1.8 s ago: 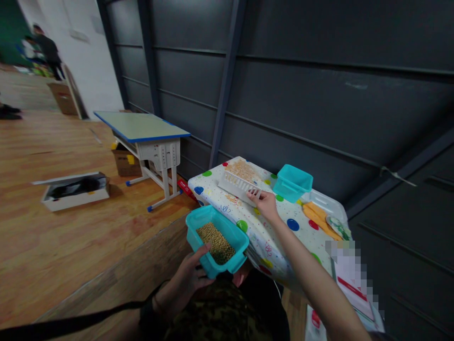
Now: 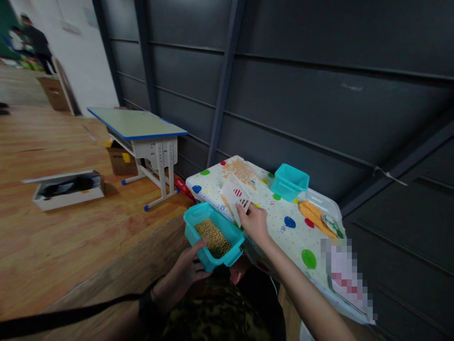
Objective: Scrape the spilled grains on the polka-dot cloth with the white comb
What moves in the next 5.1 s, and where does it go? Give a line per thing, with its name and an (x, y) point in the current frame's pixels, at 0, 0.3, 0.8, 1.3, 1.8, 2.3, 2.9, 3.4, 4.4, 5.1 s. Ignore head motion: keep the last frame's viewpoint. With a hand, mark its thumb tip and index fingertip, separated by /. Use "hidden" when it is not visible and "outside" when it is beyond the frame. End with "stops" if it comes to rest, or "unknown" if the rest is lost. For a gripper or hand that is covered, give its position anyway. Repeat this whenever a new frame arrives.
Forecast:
white slotted plastic comb: (235, 197) (234, 198) (235, 207) (236, 218) (241, 212) (236, 212) (236, 209) (233, 206) (242, 201) (256, 191)
teal plastic container of grains: (214, 237) (213, 236) (212, 235) (210, 235) (210, 232) stops
left hand: (207, 238)/(209, 244) (207, 236)/(208, 243) (206, 237)/(209, 242) (205, 235)/(207, 241) (203, 234)/(205, 241) (201, 233)/(203, 239) (200, 232)/(202, 236) (199, 232)/(201, 237) stops
right hand: (239, 204)/(237, 209) (238, 207)/(236, 213) (239, 215)/(237, 224) (240, 230)/(237, 240) (245, 223)/(243, 234) (241, 225)/(240, 236) (241, 219)/(240, 230) (238, 218)/(237, 230) (250, 206)/(249, 211) (263, 195)/(265, 196)

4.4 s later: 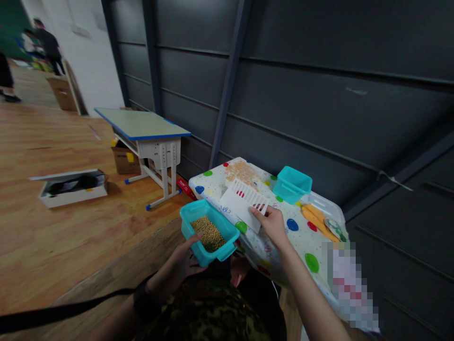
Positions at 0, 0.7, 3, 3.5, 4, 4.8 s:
white slotted plastic comb: (245, 203) (258, 193) (232, 180) (232, 182) (232, 185) (244, 187)
right hand: (252, 208)/(251, 212) (265, 197)/(267, 198) (240, 185)/(240, 190) unknown

